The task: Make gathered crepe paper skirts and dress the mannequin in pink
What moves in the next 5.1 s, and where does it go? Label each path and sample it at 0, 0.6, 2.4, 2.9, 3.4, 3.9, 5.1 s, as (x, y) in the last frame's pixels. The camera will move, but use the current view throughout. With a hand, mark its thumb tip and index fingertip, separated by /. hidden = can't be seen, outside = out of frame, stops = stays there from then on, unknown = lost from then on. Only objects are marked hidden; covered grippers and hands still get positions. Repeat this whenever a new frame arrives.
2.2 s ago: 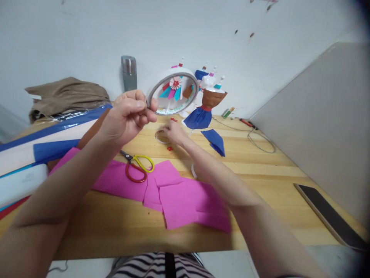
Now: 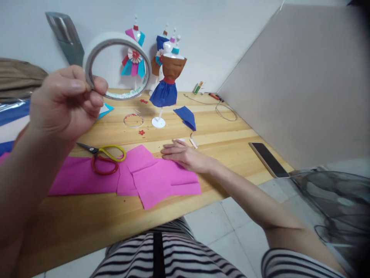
white double-sided tape roll: (117, 66) (111, 60) (134, 84) (127, 79) (145, 119) (139, 119) (140, 131)
cut pink crepe paper piece: (148, 176) (148, 176) (148, 176) (148, 176) (148, 176) (148, 176) (172, 166)
white tape backing scraps: (188, 141) (197, 137) hidden hidden hidden hidden hidden
left hand: (86, 82)/(80, 90) (81, 75)/(74, 87) (102, 100)/(99, 102) (100, 98)/(94, 101) (128, 122)/(125, 124) (126, 122)/(121, 124) (130, 133)/(130, 134)
right hand: (177, 158)/(164, 159) (182, 152)/(172, 153) unknown

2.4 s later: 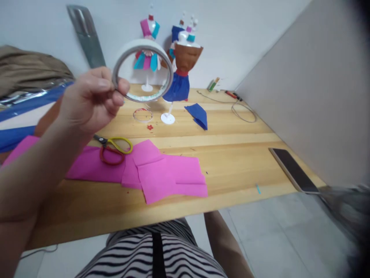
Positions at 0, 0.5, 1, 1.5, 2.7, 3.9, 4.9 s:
white double-sided tape roll: (143, 71) (135, 65) (153, 110) (146, 109) (146, 123) hidden (146, 132)
cut pink crepe paper piece: (154, 171) (154, 171) (154, 171) (154, 171) (178, 159) (160, 152) (159, 158)
left hand: (110, 88)/(106, 89) (108, 85)/(102, 87) (135, 112)/(131, 114) (133, 113)/(127, 114) (137, 124)/(136, 125) (145, 135)/(144, 136) (146, 130)/(142, 132)

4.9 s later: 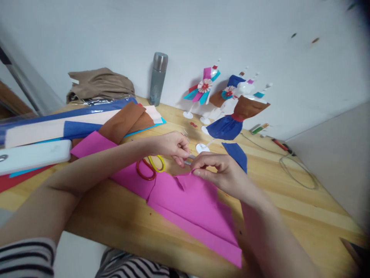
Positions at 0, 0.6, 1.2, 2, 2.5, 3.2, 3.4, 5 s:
white double-sided tape roll: (189, 160) (190, 161) (190, 155) (198, 158) (197, 154) (199, 153) (201, 153) (215, 157)
small blue crepe paper piece: (236, 154) (236, 154) (236, 154) (236, 154) (236, 154) (236, 154) hidden (183, 178)
cut pink crepe paper piece: (199, 193) (202, 199) (187, 201) stops
left hand: (189, 157)/(186, 158) (187, 158)/(185, 160) (187, 154)/(186, 155) (191, 156)/(188, 158) (187, 154)/(183, 155) (190, 155)/(189, 148) (191, 155)/(190, 154) (200, 158)/(199, 162)
right hand: (192, 170)/(193, 176) (194, 179)/(198, 188) (176, 175)/(171, 175) (213, 147)/(211, 166) (209, 152)/(209, 166) (214, 154)/(209, 162) (217, 152)/(208, 154) (179, 161)/(182, 162)

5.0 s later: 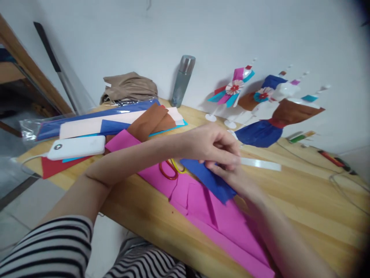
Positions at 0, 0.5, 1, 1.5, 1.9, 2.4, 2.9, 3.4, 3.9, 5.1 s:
white double-sided tape roll: (257, 164) (255, 165) (252, 167) (240, 136) (232, 130) (225, 137) (226, 123) (237, 108) (237, 126) (225, 144)
small blue crepe paper piece: (211, 181) (176, 175) (194, 180) (219, 195) (249, 181) (226, 192) (224, 176) (183, 150) (186, 164) (186, 164)
cut pink crepe paper piece: (205, 205) (205, 205) (205, 205) (205, 205) (205, 205) (205, 205) (205, 205) (205, 205) (209, 208) (221, 172)
right hand: (206, 164)/(208, 166) (176, 171)/(176, 163) (190, 167)/(191, 165) (221, 190)/(222, 188) (241, 158)/(251, 163) (211, 170)/(222, 178) (220, 156)/(225, 162) (189, 129)/(189, 126) (214, 197)/(215, 197) (241, 168)/(246, 169)

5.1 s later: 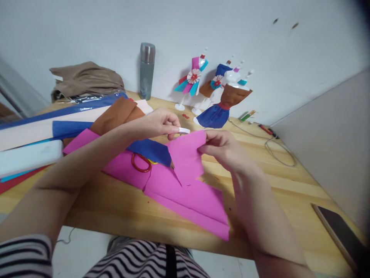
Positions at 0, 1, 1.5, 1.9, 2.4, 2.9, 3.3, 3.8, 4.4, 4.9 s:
white double-sided tape roll: (183, 130) (191, 137) (192, 136) (191, 136) (182, 133) (186, 132) (189, 134) (190, 135) (190, 136) (187, 136)
cut pink crepe paper piece: (187, 156) (206, 167) (199, 164) (199, 162) (197, 170) (196, 160) (197, 168) (197, 165) (195, 162) (194, 162)
left hand: (179, 133)/(176, 136) (186, 138)/(186, 140) (189, 141)/(189, 140) (187, 138)/(188, 144) (176, 135)/(179, 140) (181, 135)/(185, 139) (182, 138)/(185, 140) (184, 139)/(186, 143) (184, 140)/(184, 145) (187, 143)/(184, 147)
right hand: (196, 150)/(200, 149) (195, 146)/(200, 149) (193, 142)/(200, 152) (190, 142)/(198, 150) (184, 151)/(192, 160) (198, 145)/(200, 149) (195, 154)/(199, 159) (190, 145)/(198, 151) stops

